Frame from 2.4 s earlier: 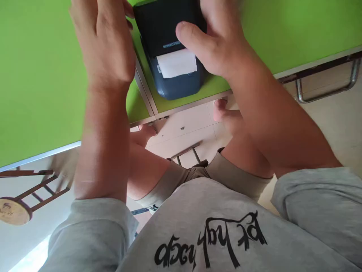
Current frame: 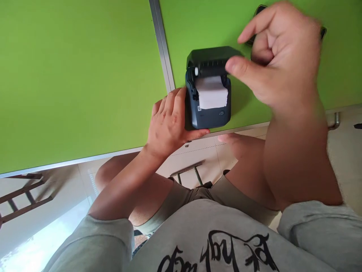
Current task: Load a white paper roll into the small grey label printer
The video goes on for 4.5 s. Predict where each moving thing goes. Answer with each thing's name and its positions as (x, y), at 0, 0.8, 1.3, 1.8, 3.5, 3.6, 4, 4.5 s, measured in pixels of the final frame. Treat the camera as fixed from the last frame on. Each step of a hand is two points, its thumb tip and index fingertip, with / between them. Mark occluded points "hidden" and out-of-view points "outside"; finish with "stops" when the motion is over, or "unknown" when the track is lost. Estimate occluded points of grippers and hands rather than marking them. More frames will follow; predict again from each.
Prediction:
grey label printer: (209, 92) (209, 79) stops
white paper roll with wide black core: (212, 92) (206, 92) (210, 92) (287, 51) (245, 73) stops
right hand: (226, 72)/(233, 50) (217, 85)/(212, 84) (221, 91)/(205, 79) (297, 47)/(266, 54) (253, 71)/(267, 38) (253, 72)/(269, 35) (258, 71)/(264, 42) unknown

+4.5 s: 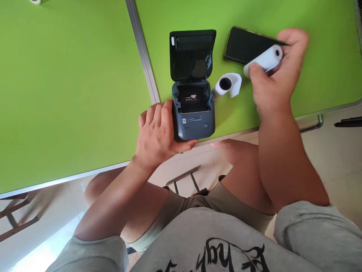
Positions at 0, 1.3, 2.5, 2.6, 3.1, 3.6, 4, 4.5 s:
grey label printer: (193, 94) (192, 91) (194, 108) stops
white paper roll with narrow core: hidden (192, 108) (197, 120) stops
left hand: (202, 143)/(174, 103) (199, 141)/(189, 110) (201, 145)/(186, 105) (201, 145)/(187, 105) (201, 143)/(187, 107) (202, 145)/(179, 98) (201, 144)/(173, 99) (201, 143)/(173, 98)

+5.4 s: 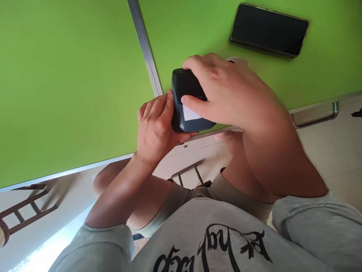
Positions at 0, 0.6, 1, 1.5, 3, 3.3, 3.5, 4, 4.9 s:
grey label printer: (191, 100) (195, 98) (195, 93) (195, 82) (196, 82) (196, 83) stops
white paper roll with wide black core: hidden hidden hidden hidden (232, 69) (232, 69) (232, 69) (229, 71) (198, 76)
white paper roll with narrow core: (191, 113) (191, 113) (191, 113) (196, 95) hidden hidden (250, 39) stops
right hand: (188, 94)/(185, 76) (197, 96)/(188, 57) (212, 51)/(187, 32) (205, 79)/(191, 76) unknown

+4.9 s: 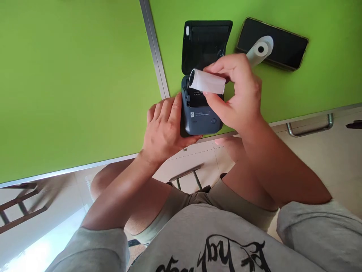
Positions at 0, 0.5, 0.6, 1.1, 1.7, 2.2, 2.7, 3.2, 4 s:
grey label printer: (204, 91) (203, 87) (203, 87) (203, 86) (203, 103) stops
white paper roll with wide black core: (207, 82) (202, 93) (202, 94) (204, 103) (206, 115) stops
left hand: (205, 135)/(181, 94) (205, 136)/(182, 94) (206, 136)/(183, 94) (201, 136)/(198, 108) (201, 136)/(199, 111) (200, 136)/(195, 101) (206, 136)/(182, 90) (208, 137)/(181, 97) (207, 135)/(187, 97)
right hand: (204, 91)/(207, 76) (205, 91)/(209, 94) (205, 94)/(209, 97) (222, 89)/(220, 79) (225, 78)/(224, 59) (201, 99)/(201, 81) (210, 87)/(203, 80) (218, 76)/(203, 77) (225, 84)/(205, 74)

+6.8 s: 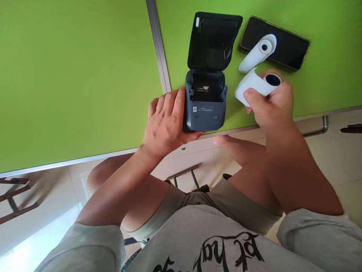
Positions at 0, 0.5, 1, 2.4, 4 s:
white paper roll with wide black core: (257, 86) (240, 85) (239, 85) (242, 83) (242, 83)
white paper roll with narrow core: (259, 53) (259, 53) (259, 53) hidden (206, 98)
left hand: (210, 133)/(185, 89) (210, 135)/(184, 90) (211, 135)/(183, 89) (209, 133)/(184, 89) (204, 132)/(199, 102)
right hand: (237, 92)/(252, 91) (234, 100)/(234, 81) (228, 100)/(235, 75) unknown

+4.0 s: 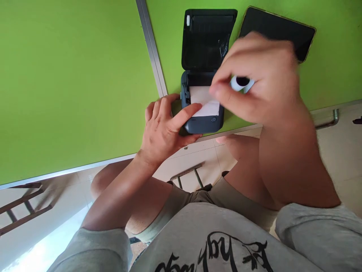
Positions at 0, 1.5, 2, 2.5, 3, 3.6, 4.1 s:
grey label printer: (203, 82) (200, 103) (201, 108) (202, 101) stops
white paper roll with narrow core: (204, 100) (205, 111) stops
left hand: (203, 134)/(197, 104) (202, 135)/(193, 98) (202, 134)/(194, 100) (207, 140)/(182, 90) (204, 138)/(184, 92) stops

